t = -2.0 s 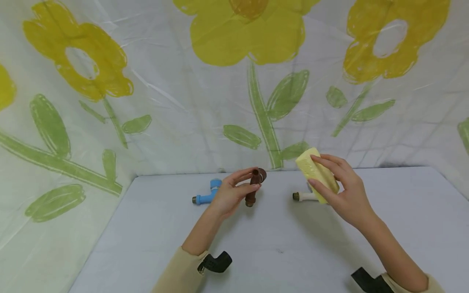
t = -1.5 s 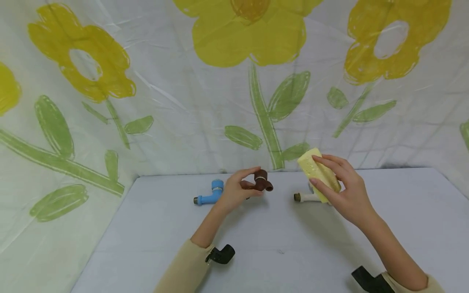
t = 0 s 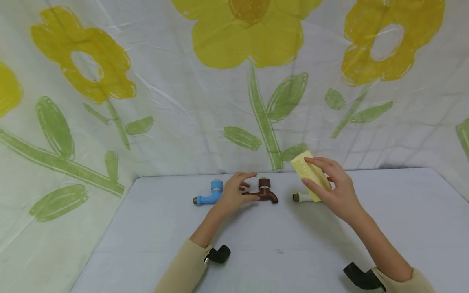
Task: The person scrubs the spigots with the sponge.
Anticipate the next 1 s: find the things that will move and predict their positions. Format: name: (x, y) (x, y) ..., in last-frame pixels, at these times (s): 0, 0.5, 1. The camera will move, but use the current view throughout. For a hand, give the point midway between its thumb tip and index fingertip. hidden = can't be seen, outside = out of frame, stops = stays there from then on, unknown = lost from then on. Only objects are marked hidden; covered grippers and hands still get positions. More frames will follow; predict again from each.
yellow sponge: (311, 175) (287, 176) hidden
left hand: (255, 186) (222, 187) unknown
right hand: (303, 171) (279, 172) unknown

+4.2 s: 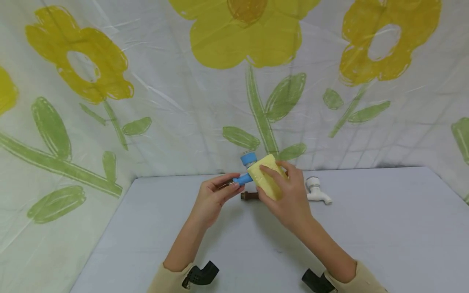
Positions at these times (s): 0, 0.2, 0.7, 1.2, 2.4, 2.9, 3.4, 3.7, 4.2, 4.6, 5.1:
blue spigot: (247, 173) (246, 168) (248, 164) (249, 165) (244, 183) (243, 183) (244, 186) (243, 186) (243, 188) (241, 188) (245, 187)
yellow sponge: (267, 177) (261, 181) (259, 182) (261, 184) (262, 194) (263, 194) (268, 183) (266, 186) (268, 180) (272, 180) (279, 176)
left hand: (236, 181) (237, 182) (239, 182) (239, 181) (242, 184) (241, 183) (246, 187) (245, 186) (246, 187) (243, 186) (234, 177)
right hand: (256, 180) (251, 184) (249, 186) (251, 184) (256, 179) (257, 178) (266, 170) (265, 171) (263, 170) (264, 171) (273, 165)

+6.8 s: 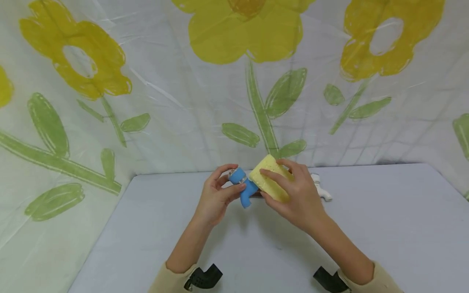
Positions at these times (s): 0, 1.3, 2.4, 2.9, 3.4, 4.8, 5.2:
blue spigot: (246, 187) (245, 187) (244, 178) (240, 177) (241, 178) (254, 187) (253, 188)
yellow sponge: (270, 178) (265, 184) (266, 188) (262, 193) (260, 197) (272, 179) (269, 181)
right hand: (260, 185) (255, 189) (257, 193) (253, 198) (250, 203) (267, 181) (267, 182)

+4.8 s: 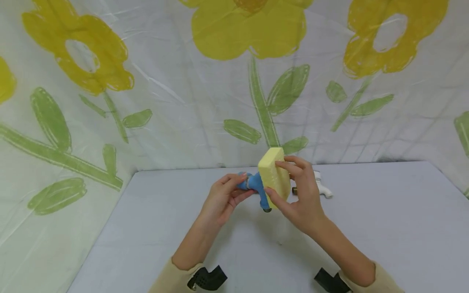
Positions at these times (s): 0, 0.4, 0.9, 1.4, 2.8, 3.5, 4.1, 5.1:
blue spigot: (256, 184) (254, 185) (251, 181) (240, 172) (231, 168) (235, 169) stops
yellow sponge: (274, 176) (271, 177) (271, 179) (262, 188) (258, 193) (259, 194) (260, 197) (264, 190)
left hand: (241, 178) (241, 178) (235, 174) (228, 169) (216, 165) (222, 166) stops
right hand: (269, 177) (269, 178) (268, 179) (256, 190) (252, 195) (253, 199) (258, 200) (262, 182)

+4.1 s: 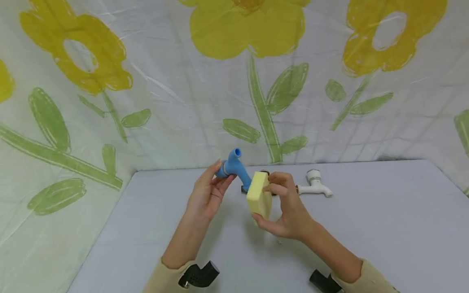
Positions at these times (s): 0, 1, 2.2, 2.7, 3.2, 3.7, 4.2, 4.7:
blue spigot: (234, 166) (236, 169) (245, 180) (251, 192) (258, 188) (260, 185) (259, 179) (262, 181)
yellow sponge: (259, 196) (263, 189) (269, 184) (268, 182) (275, 176) (278, 175) (282, 173) (292, 168)
left hand: (219, 163) (221, 164) (234, 168) (247, 177) (250, 175) (256, 181) stops
right hand: (258, 199) (262, 181) (267, 176) (267, 175) (275, 169) (278, 167) (285, 162) (291, 158)

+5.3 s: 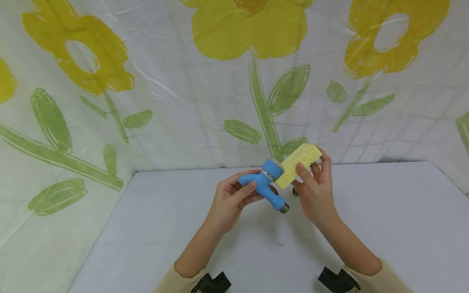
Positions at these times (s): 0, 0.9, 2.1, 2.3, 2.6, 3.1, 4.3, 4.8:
blue spigot: (263, 184) (260, 185) (253, 182) (255, 182) (251, 181) (255, 189) (266, 209) (259, 190)
yellow sponge: (297, 165) (299, 164) (290, 166) (282, 169) (283, 178) (286, 181) (300, 204) (294, 190)
left hand: (256, 178) (251, 178) (246, 176) (249, 176) (246, 173) (252, 182) (262, 210) (249, 188)
right hand: (302, 154) (304, 156) (289, 167) (276, 174) (270, 181) (273, 183) (280, 191) (283, 174)

